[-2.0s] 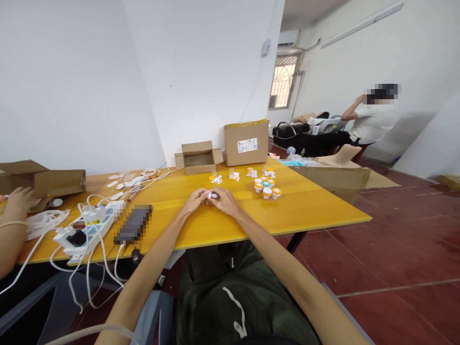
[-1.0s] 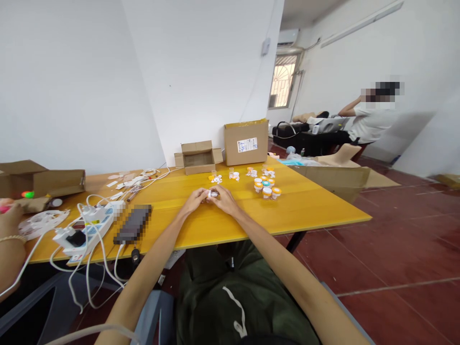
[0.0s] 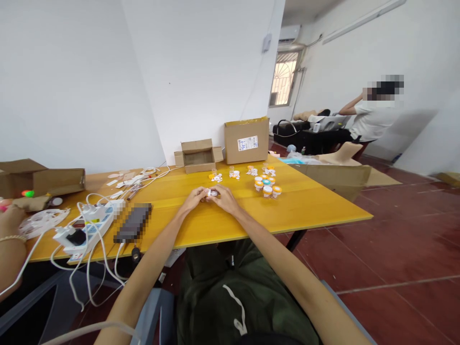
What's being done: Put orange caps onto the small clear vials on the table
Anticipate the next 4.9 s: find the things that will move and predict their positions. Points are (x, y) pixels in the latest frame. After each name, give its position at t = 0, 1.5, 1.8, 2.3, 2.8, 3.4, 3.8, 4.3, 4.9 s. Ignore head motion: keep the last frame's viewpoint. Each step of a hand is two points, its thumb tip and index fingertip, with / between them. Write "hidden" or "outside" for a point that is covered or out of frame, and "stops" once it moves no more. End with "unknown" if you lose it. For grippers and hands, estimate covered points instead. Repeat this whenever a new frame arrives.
small vial with orange and white cap: (211, 193) (211, 193) (211, 193) (211, 194) (211, 194) (216, 195) (247, 191) (253, 191) (260, 191)
right hand: (207, 197)/(207, 194) (208, 197)/(207, 195) (208, 197)/(206, 195) (207, 197)/(205, 195) (207, 198)/(206, 195) (213, 199)/(209, 193) (243, 194)/(242, 189) (255, 193)/(252, 183) (215, 197)/(218, 186)

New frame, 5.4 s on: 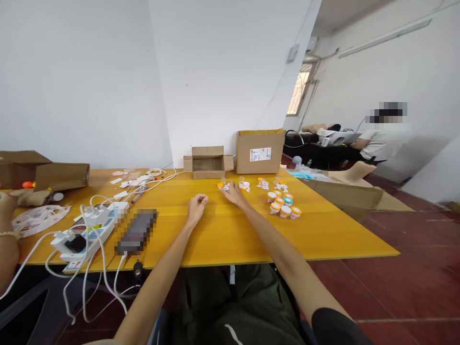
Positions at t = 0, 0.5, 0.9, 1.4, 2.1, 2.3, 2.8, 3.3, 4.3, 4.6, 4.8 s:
orange cap: (220, 186) (220, 186) (217, 188) (210, 194) (208, 194) hidden hidden hidden (206, 196) stops
small clear vial: (224, 181) (222, 182) (222, 182) (215, 187) (216, 185) (213, 185) stops
round white plastic disc: hidden hidden hidden hidden (219, 202) (219, 202) (219, 202) (220, 202) (213, 212) (211, 211) (210, 207)
bunch of small white pieces: (226, 189) (223, 190) (221, 191) (221, 196) (221, 202) (221, 202) (221, 202) (219, 198) stops
left hand: (207, 198)/(207, 199) (205, 199)/(205, 200) (202, 194)/(202, 194) (204, 194)/(205, 189) (208, 200)/(210, 193) (213, 203)/(217, 201) (211, 205)/(216, 205) (214, 208)/(220, 208) (211, 214)/(212, 218) (211, 213)/(211, 214) (212, 207)/(210, 209)

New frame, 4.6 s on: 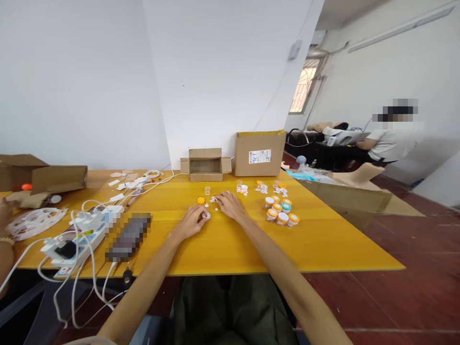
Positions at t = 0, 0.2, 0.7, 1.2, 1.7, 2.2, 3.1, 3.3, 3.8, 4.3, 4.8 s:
round white plastic disc: (206, 216) (204, 212) (205, 214) (201, 209) (198, 205) (203, 210) (204, 213) (205, 214) (207, 216) stops
left hand: (206, 217)/(207, 219) (207, 212)/(206, 214) (207, 213)/(206, 213) (200, 211)/(202, 206) (199, 207)/(199, 202) (203, 211)/(205, 207) (205, 214)/(207, 213) (203, 211)/(206, 214) (207, 214)/(208, 216) (212, 219)/(209, 218) (212, 219)/(210, 219)
right hand: (217, 201)/(212, 201) (213, 199)/(209, 199) (230, 196)/(225, 197) (220, 202)/(216, 203) (204, 209)/(201, 211) (218, 209)/(214, 211) (217, 210)/(214, 212) (216, 211)/(213, 214) (211, 213)/(209, 216) stops

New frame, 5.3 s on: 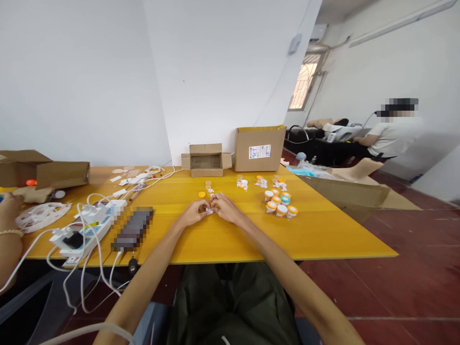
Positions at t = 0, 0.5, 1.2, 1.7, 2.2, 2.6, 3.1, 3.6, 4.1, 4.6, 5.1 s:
right hand: (211, 209)/(210, 212) (223, 198)/(221, 201) (216, 198)/(215, 201) (214, 203)/(213, 207) (210, 209)/(209, 213) (211, 209)/(209, 213) (213, 210)/(208, 214) (223, 209)/(217, 212) (221, 208)/(216, 210) (212, 210)/(208, 213) (212, 209)/(209, 212)

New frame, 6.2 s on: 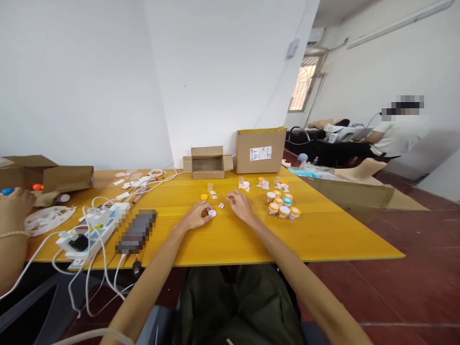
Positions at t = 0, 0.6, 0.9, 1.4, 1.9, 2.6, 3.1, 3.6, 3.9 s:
right hand: (227, 200)/(223, 201) (225, 199)/(219, 200) (225, 198)/(220, 201) (213, 211)/(211, 215) (214, 214)/(208, 216) (215, 214)/(208, 215) (215, 210)/(211, 214) stops

